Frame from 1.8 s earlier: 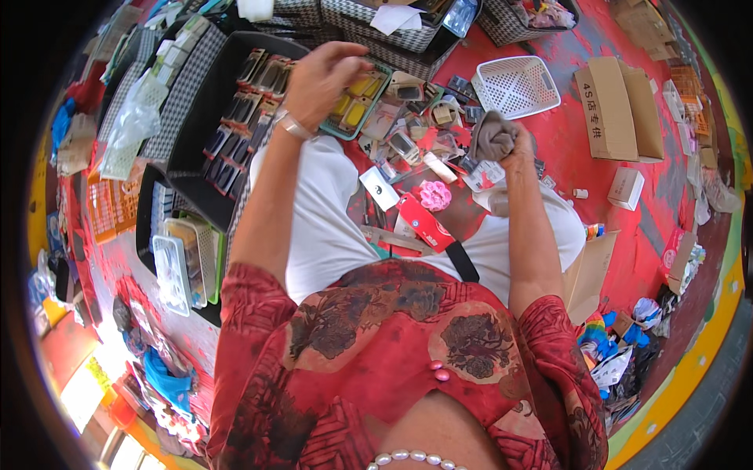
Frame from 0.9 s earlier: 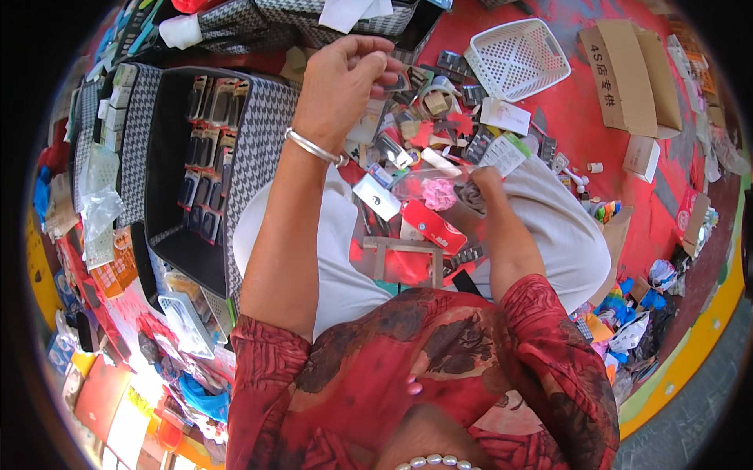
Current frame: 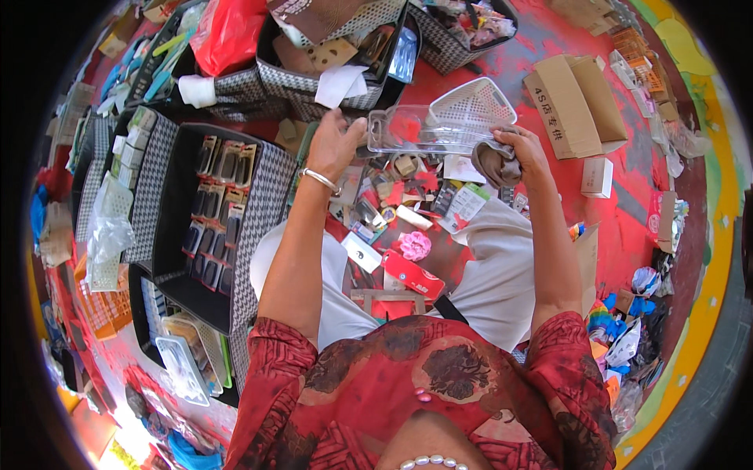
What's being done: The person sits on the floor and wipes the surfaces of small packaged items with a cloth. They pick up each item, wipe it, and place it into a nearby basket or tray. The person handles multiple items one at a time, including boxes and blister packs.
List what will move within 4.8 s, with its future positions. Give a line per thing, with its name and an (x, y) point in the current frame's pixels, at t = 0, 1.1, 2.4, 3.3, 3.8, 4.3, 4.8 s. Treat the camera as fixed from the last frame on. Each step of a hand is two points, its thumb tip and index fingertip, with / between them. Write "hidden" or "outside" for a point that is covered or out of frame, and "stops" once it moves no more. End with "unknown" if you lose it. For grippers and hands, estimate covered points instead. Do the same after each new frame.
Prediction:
grey wiping cloth: (495, 164) (558, 151) hidden hidden hidden (426, 233) (450, 204)
white box with yin-yang logo: (361, 251) (361, 251) (361, 251) (361, 251) (377, 245) (402, 211) (409, 164)
left hand: (355, 119)/(345, 111) (342, 106)/(353, 105) (344, 120)/(353, 123) (337, 140)/(344, 139) (332, 146)/(337, 144) (337, 141)/(341, 136) (387, 148)/(358, 134)
right hand: (496, 133)/(492, 130) (575, 134)/(575, 131) (423, 264)/(425, 264) (375, 281)/(383, 269) (390, 260)/(395, 245) (413, 220)/(408, 214) (427, 173)/(421, 172)

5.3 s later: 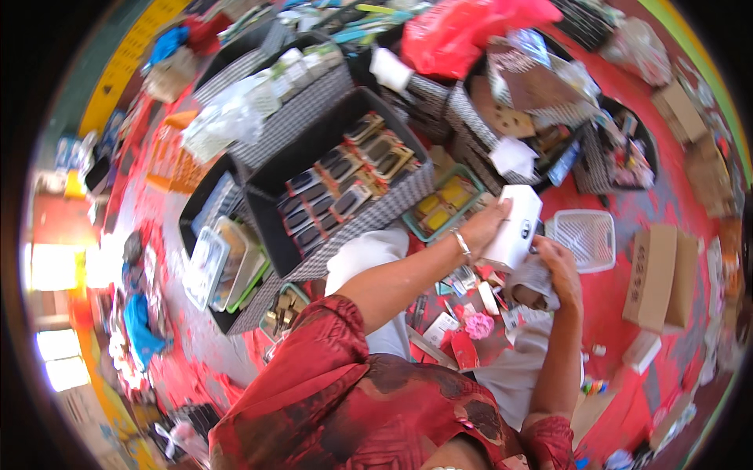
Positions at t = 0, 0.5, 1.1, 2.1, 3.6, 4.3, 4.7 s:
grey wiping cloth: (532, 286) (532, 223) (547, 227) (546, 272) (579, 195) (591, 264) (550, 267)
white box with yin-yang logo: (513, 228) (508, 258) (519, 254) (541, 209) (524, 231) (546, 241) (555, 244)
left hand: (509, 199)/(522, 210) (519, 210)/(538, 227) (527, 212)/(541, 227) (506, 168)/(513, 180) (500, 208)/(515, 215) (508, 217)/(528, 235) (517, 222)/(529, 248)
right hand: (540, 245)/(529, 244) (527, 239)/(534, 224) (553, 218)/(558, 210) (571, 242)/(557, 234) (543, 226)/(555, 215) (607, 239)/(601, 242) (577, 237)/(559, 231)

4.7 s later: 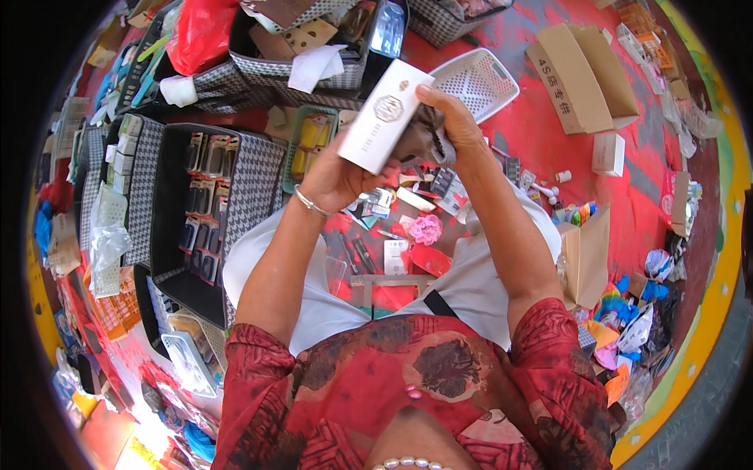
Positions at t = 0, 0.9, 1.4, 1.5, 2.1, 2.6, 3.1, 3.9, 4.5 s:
grey wiping cloth: (421, 139) (388, 85) (396, 101) (433, 112) (421, 96) (423, 116) (428, 195) (446, 287) (362, 252)
white box with yin-yang logo: (386, 116) (384, 155) (395, 151) (404, 155) (386, 118) (362, 109) (341, 138) (352, 225) (340, 197)
left hand: (350, 123)/(387, 137) (366, 130)/(391, 134) (396, 203)/(395, 145) (394, 208)/(397, 146) (382, 115)/(365, 84) (338, 92)/(362, 81) (305, 129)/(342, 108) (312, 205)/(364, 185) (322, 180)/(350, 164)
right hand: (423, 88)/(406, 97) (397, 102)/(408, 90) (402, 102)/(404, 103) (403, 108)/(410, 112) (411, 81)/(404, 67) (423, 94)/(420, 72) (424, 143)/(404, 150) (435, 200)/(446, 175) (325, 260)/(353, 216)

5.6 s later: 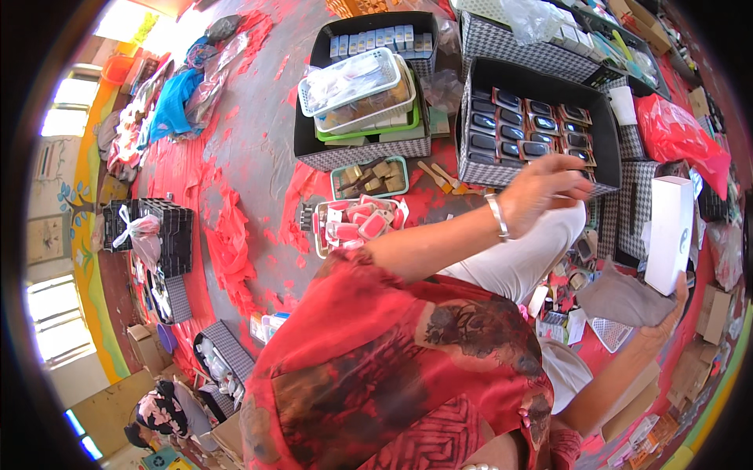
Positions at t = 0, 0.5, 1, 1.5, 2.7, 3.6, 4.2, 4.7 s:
grey wiping cloth: (624, 297) (668, 223) (655, 221) (650, 251) (623, 223) (464, 150) (459, 170) (447, 151)
white box with yin-yang logo: (669, 235) (718, 139) (707, 150) (701, 191) (649, 158) (439, 94) (434, 124) (410, 118)
stacked blue and white baskets of goods: (356, 90) (356, 90) (357, 96) (353, 98) (330, 104) (271, 153) (266, 170) (262, 175)
left hand: (582, 179)/(578, 160) (421, 143)/(426, 139) (369, 119)/(372, 123) (362, 120)/(366, 119) (340, 137)/(340, 132) (290, 185)/(290, 178) (286, 202)/(285, 195) (285, 208)/(284, 200)
right hand: (681, 278)/(670, 264) (738, 194)/(724, 180) (722, 192)/(712, 183) (712, 226)/(701, 218) (670, 186)/(660, 182) (463, 102)/(457, 110) (450, 131)/(448, 138) (427, 117)/(432, 123)

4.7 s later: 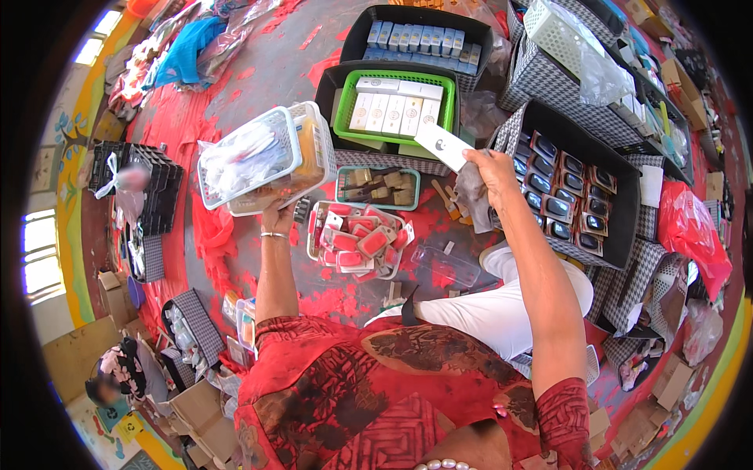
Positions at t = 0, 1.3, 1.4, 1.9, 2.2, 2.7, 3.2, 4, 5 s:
grey wiping cloth: (474, 194) (594, 294) (603, 290) (646, 266) (635, 305) (622, 333) (620, 382) (588, 363) (528, 358)
stacked blue and white baskets of goods: (264, 159) (365, 104) (363, 106) (370, 105) (367, 103) (370, 101) (392, 109) stops
left hand: (281, 199)/(281, 189) (355, 148)/(355, 140) (354, 147)/(356, 140) (363, 142)/(364, 136) (359, 137)/(363, 135) (360, 126)/(366, 136) (409, 133)/(415, 135) (593, 360)/(587, 362) (576, 377)/(572, 374)
right hand: (464, 152)/(466, 157) (646, 284)/(638, 273) (658, 277)/(650, 265) (687, 271)/(683, 259) (673, 308)/(671, 298) (657, 340)/(654, 331) (645, 407)/(648, 397) (596, 367)/(597, 362) (533, 360)/(535, 357)

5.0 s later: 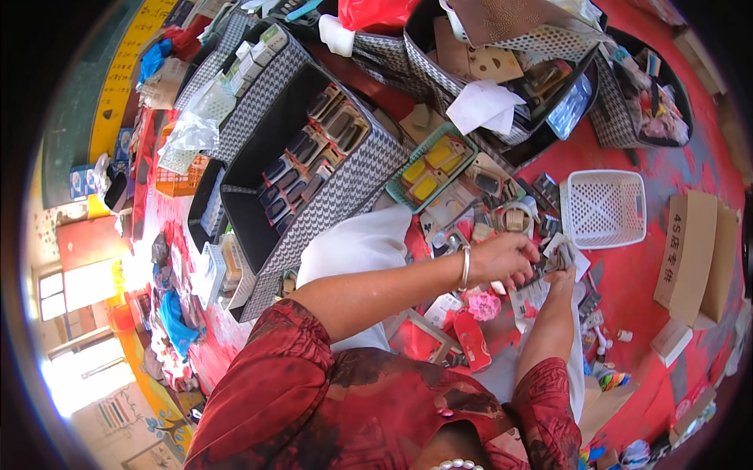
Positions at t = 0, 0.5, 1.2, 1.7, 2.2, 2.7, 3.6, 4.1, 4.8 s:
grey wiping cloth: (558, 255) (548, 272) (557, 289) (570, 237) (551, 234) (564, 238) (591, 245) (555, 233) (532, 235)
white box with pink print: (574, 258) (565, 255) (556, 218) (534, 271) (551, 225) (548, 191) (559, 232) (542, 251) (552, 245)
left hand: (530, 268)/(535, 262) (519, 263)/(525, 259) (539, 235)/(551, 192) (546, 275)/(572, 231) (558, 241)/(570, 203) (554, 209)/(540, 163) (530, 209)/(546, 196) (507, 239)/(526, 209) (506, 201)/(531, 199)
right hand: (563, 250)/(563, 246) (559, 256)/(552, 258) (557, 257)/(555, 251) (577, 235)/(582, 208) (556, 256)/(560, 236) (637, 236)/(646, 221) (578, 247)/(599, 237) (550, 233)/(564, 221) (522, 254)/(539, 239)

